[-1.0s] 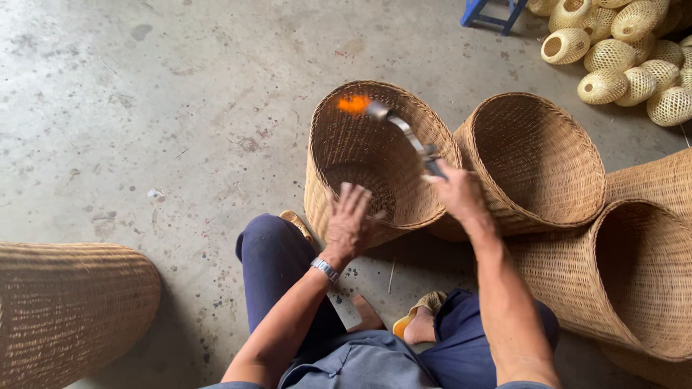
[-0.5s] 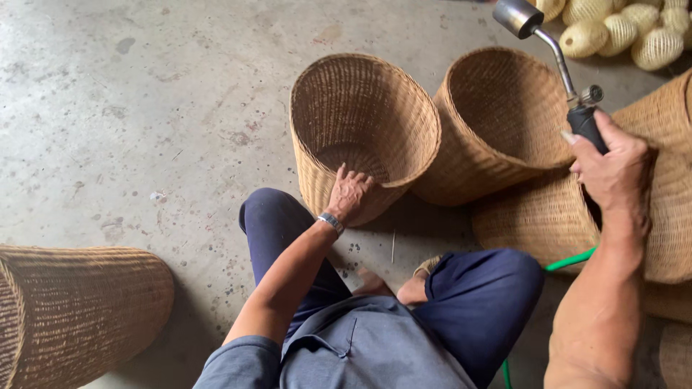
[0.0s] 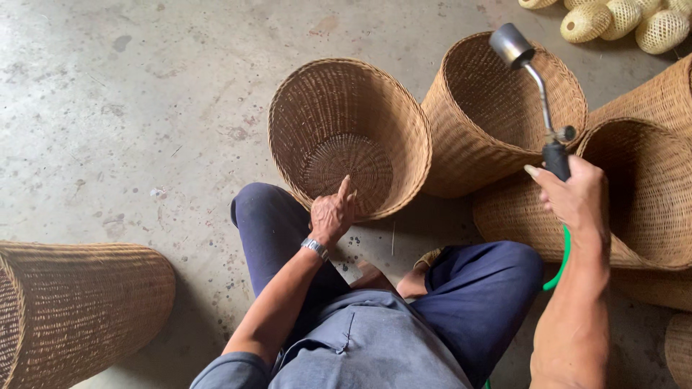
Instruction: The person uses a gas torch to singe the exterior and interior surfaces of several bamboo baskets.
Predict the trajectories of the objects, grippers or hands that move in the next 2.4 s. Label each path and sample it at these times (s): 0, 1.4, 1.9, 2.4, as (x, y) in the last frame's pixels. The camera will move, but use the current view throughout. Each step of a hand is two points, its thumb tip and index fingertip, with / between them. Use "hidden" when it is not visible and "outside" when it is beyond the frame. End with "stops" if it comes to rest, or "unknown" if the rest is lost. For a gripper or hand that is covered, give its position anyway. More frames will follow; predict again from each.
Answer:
woven bamboo basket: (349, 140) (382, 119) (407, 114) (378, 102)
gas torch with green hose: (546, 113) (579, 27) hidden hidden
left hand: (352, 198)/(347, 177) (288, 202)/(279, 163) (314, 194)/(304, 167) (346, 208)/(318, 175)
right hand: (530, 167)/(541, 171) (526, 76)/(550, 63) unknown

